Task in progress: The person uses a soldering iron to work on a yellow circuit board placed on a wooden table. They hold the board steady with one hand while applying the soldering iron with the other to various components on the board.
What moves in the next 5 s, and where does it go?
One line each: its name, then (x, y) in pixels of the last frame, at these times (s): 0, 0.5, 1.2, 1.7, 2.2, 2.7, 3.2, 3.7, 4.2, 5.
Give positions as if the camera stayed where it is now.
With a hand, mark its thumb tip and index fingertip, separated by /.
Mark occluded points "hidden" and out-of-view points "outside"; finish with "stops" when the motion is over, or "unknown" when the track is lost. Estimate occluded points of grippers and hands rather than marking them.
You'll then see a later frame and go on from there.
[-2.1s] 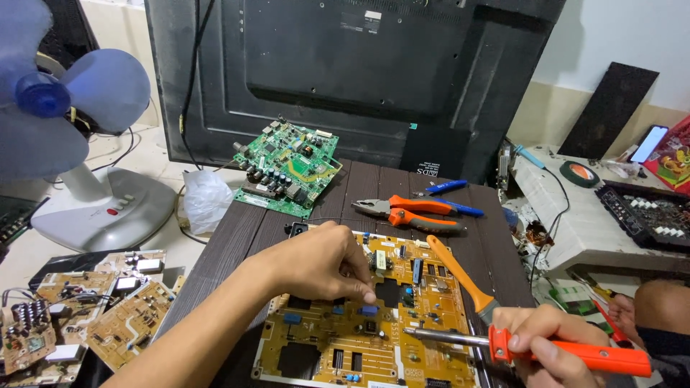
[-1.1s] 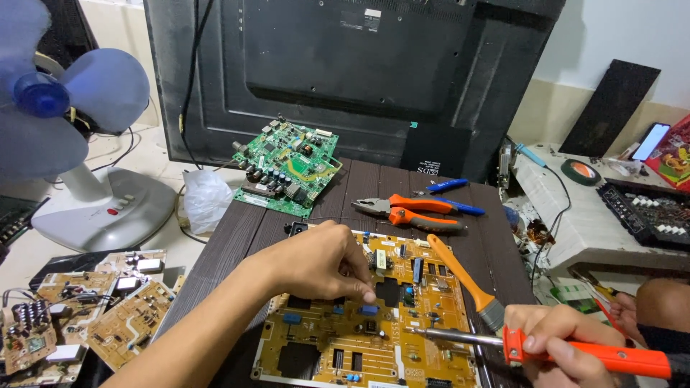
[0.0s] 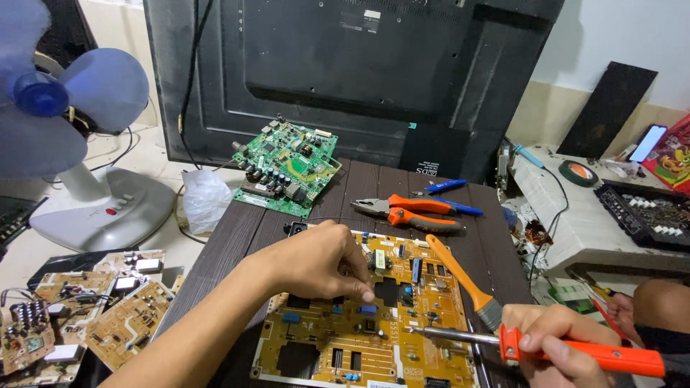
orange-handled soldering iron: (527, 346) (523, 346) (519, 347) (520, 347) (521, 346) (526, 345) (522, 343) (515, 342) stops

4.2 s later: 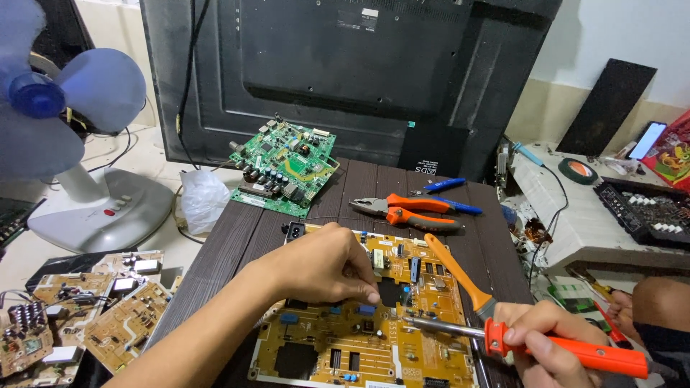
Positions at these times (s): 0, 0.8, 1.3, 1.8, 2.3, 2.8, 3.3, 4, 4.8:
orange-handled soldering iron: (513, 339) (512, 340) (516, 341) (526, 348) (521, 347) (526, 348) (517, 348) (518, 349) (526, 347)
right hand: (532, 337)/(509, 344) (532, 339)/(508, 343) (535, 337)/(510, 341) (547, 341)/(522, 344) (540, 341)/(516, 343) (547, 341)/(522, 343) (539, 343)/(512, 344) (539, 345)/(515, 346) (548, 343)/(523, 344)

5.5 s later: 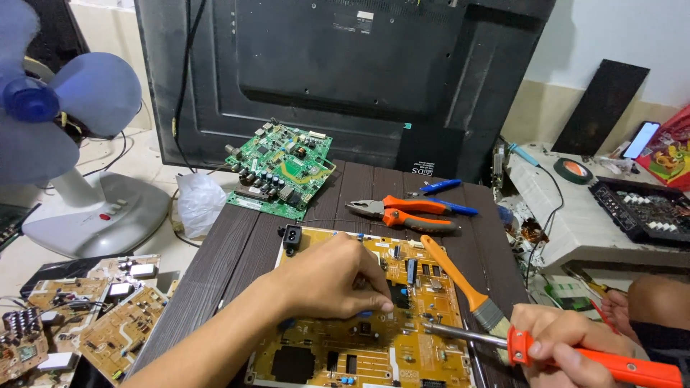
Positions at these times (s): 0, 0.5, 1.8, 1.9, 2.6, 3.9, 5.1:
orange-handled soldering iron: (536, 349) (546, 356) (541, 337) (539, 337) (540, 339) (538, 314) (437, 236)
left hand: (389, 308)/(387, 307) (397, 303)/(391, 302) (375, 257)/(377, 256) (371, 253)/(373, 252) (368, 253)/(370, 251) (339, 231)/(345, 239) (331, 221)/(338, 218)
right hand: (558, 345)/(530, 350) (576, 354)/(546, 361) (558, 327)/(538, 335) (557, 332)/(537, 339) (559, 336)/(540, 342) (562, 304)/(544, 315) (452, 205)/(429, 235)

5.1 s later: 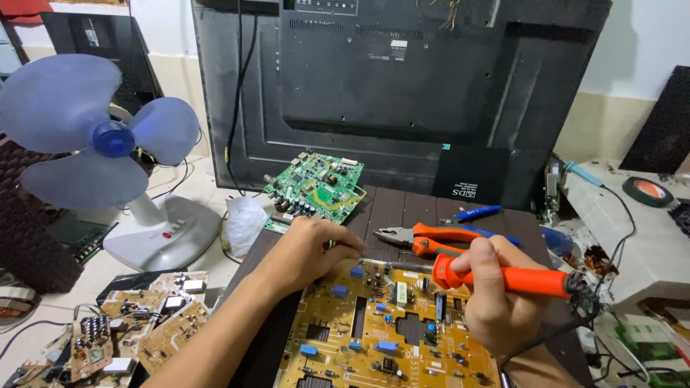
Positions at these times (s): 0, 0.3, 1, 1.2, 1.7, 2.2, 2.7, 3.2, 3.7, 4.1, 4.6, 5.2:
orange-handled soldering iron: (466, 274) (459, 278) (454, 286) stops
right hand: (482, 242)/(458, 271) (472, 247)/(451, 276) (464, 260)/(444, 287) (462, 259)/(443, 287) (458, 264)/(438, 289) (458, 263)/(441, 289) (459, 263)/(440, 290) (457, 263)/(439, 289) (458, 263)/(439, 288) (459, 263)/(439, 289) stops

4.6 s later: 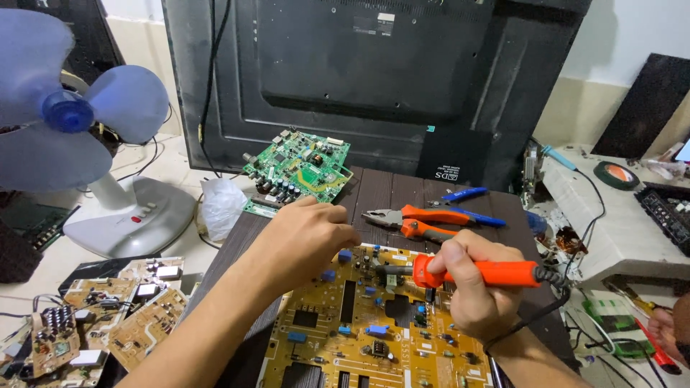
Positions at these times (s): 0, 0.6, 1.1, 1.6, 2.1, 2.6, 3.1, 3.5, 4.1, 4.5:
left hand: (341, 243)/(354, 242) (341, 237)/(355, 243) (342, 244)/(356, 250) (351, 249)/(372, 238) (352, 243)/(363, 230) (354, 245)/(363, 233) (352, 243)/(362, 233) (354, 252)/(361, 236) (351, 240)/(349, 237) (352, 243)/(351, 235)

